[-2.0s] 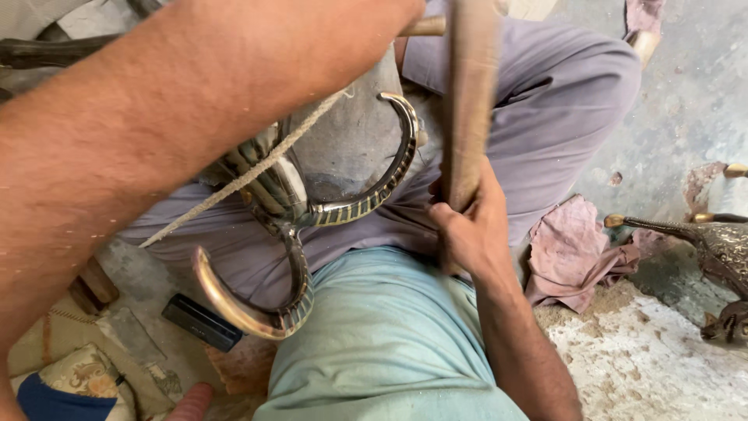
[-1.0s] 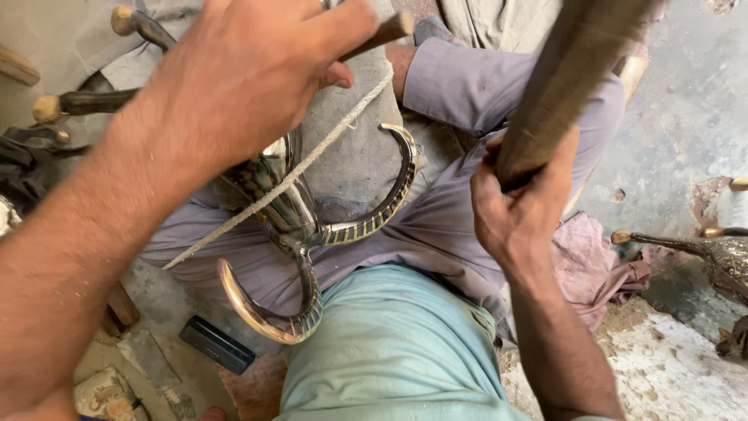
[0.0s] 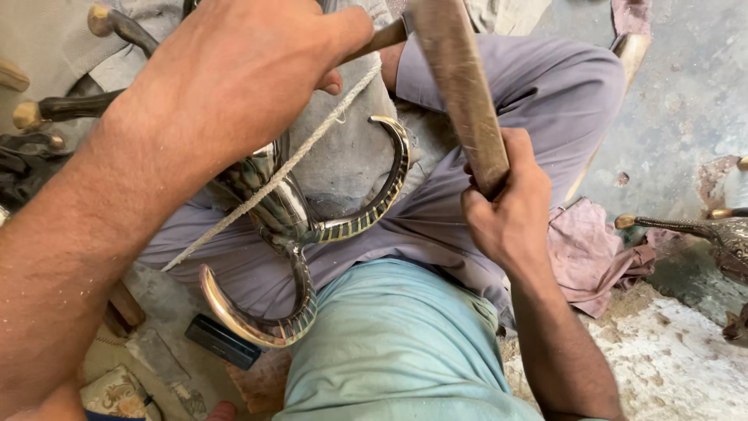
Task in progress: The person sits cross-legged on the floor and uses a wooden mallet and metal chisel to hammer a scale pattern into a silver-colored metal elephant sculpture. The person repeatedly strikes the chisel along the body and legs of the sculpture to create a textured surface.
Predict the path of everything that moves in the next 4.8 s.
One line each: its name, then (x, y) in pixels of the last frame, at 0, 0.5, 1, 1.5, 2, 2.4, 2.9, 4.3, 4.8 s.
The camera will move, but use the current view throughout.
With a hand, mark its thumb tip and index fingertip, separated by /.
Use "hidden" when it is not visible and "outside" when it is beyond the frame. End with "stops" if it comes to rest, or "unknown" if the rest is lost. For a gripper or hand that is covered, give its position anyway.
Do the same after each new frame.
wooden block mallet: (464, 94) (469, 130) (545, 90) (508, 54) (353, 118) (360, 119) (556, 97) (544, 126) (448, 64)
metal chisel: (368, 43) (356, 30) (323, 32) (289, 29) (292, 46) (294, 57) (297, 71) (306, 66) (284, 63)
left hand: (341, 63)/(348, 35) (348, 66)/(368, 20) (324, 77)/(308, 28) (303, 70)/(269, 22) (272, 99)/(240, 85) (271, 109)/(244, 98) (300, 106)/(279, 75) (304, 95)/(300, 52) (293, 101)/(270, 44)
right hand: (476, 187)/(486, 140) (435, 214)/(445, 167) (488, 166)/(520, 132) (515, 113)/(531, 85) (541, 79)/(524, 59) (526, 99)/(525, 82) (507, 136)/(530, 81) (476, 164)/(513, 121) (515, 113)/(500, 69)

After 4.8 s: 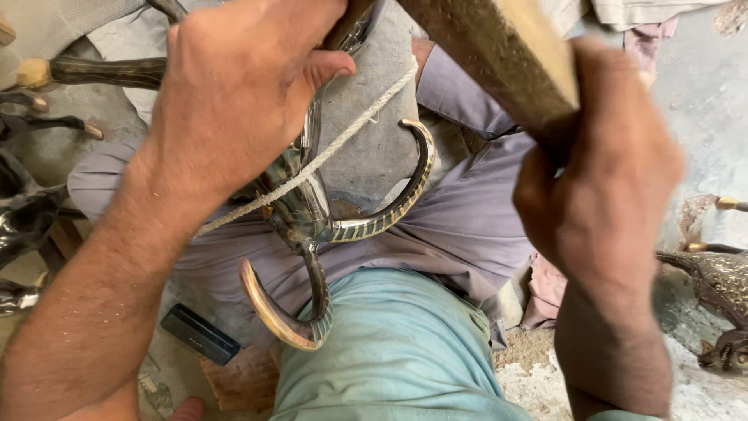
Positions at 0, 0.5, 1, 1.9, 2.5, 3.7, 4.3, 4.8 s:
wooden block mallet: (508, 58) (439, 58) (479, 48) (520, 153) (502, 145) outside (470, 123) (438, 142)
metal chisel: (344, 26) (307, 54) (277, 76) outside (386, 55) (224, 39) (371, 58) (365, 102)
left hand: (345, 72)/(333, 0) (317, 79)/(278, 61) (315, 88)/(283, 89) outside (361, 88)/(388, 45) (278, 51)/(250, 27) (346, 85)/(370, 39) (336, 88)/(370, 98)
right hand: (570, 120)/(570, 69) (596, 87)/(604, 35) (594, 115)/(607, 51) (479, 185)/(501, 162) (437, 186)/(468, 158) (500, 0)/outside (431, 184)/(459, 152) (425, 189)/(452, 147)

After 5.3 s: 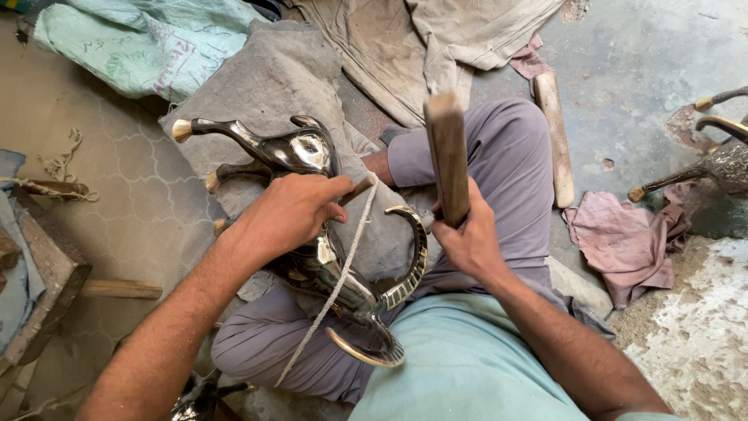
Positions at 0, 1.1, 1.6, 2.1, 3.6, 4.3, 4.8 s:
wooden block mallet: (450, 164) (420, 165) (415, 199) (472, 216) (409, 123) (404, 178) (415, 167)
metal chisel: (353, 193) (337, 188) (359, 203) (371, 230) (318, 191) (344, 191) (333, 185)
left hand: (337, 211)/(348, 191) (344, 210)/(335, 179) (346, 214)/(353, 196) (350, 235)/(356, 230) (333, 207)/(314, 187) (346, 209)/(335, 187) (342, 204)/(325, 187)
right hand: (433, 215)/(439, 184) (453, 216)/(450, 180) (442, 236)/(439, 206) (424, 227)/(439, 202) (442, 187)/(440, 152) (456, 210)/(440, 179) (453, 210)/(446, 182)

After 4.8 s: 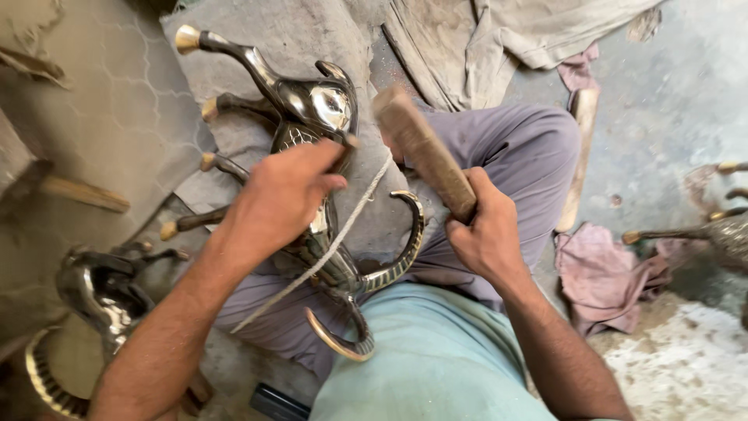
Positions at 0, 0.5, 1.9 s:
wooden block mallet: (430, 158) (456, 101) (363, 106)
metal chisel: (340, 157) (330, 154) (298, 191)
left hand: (344, 179)/(332, 157) (341, 176)/(322, 145) (322, 188)/(303, 194)
right hand: (456, 214)/(457, 183) (478, 171)/(479, 130) (477, 107)/(449, 84)

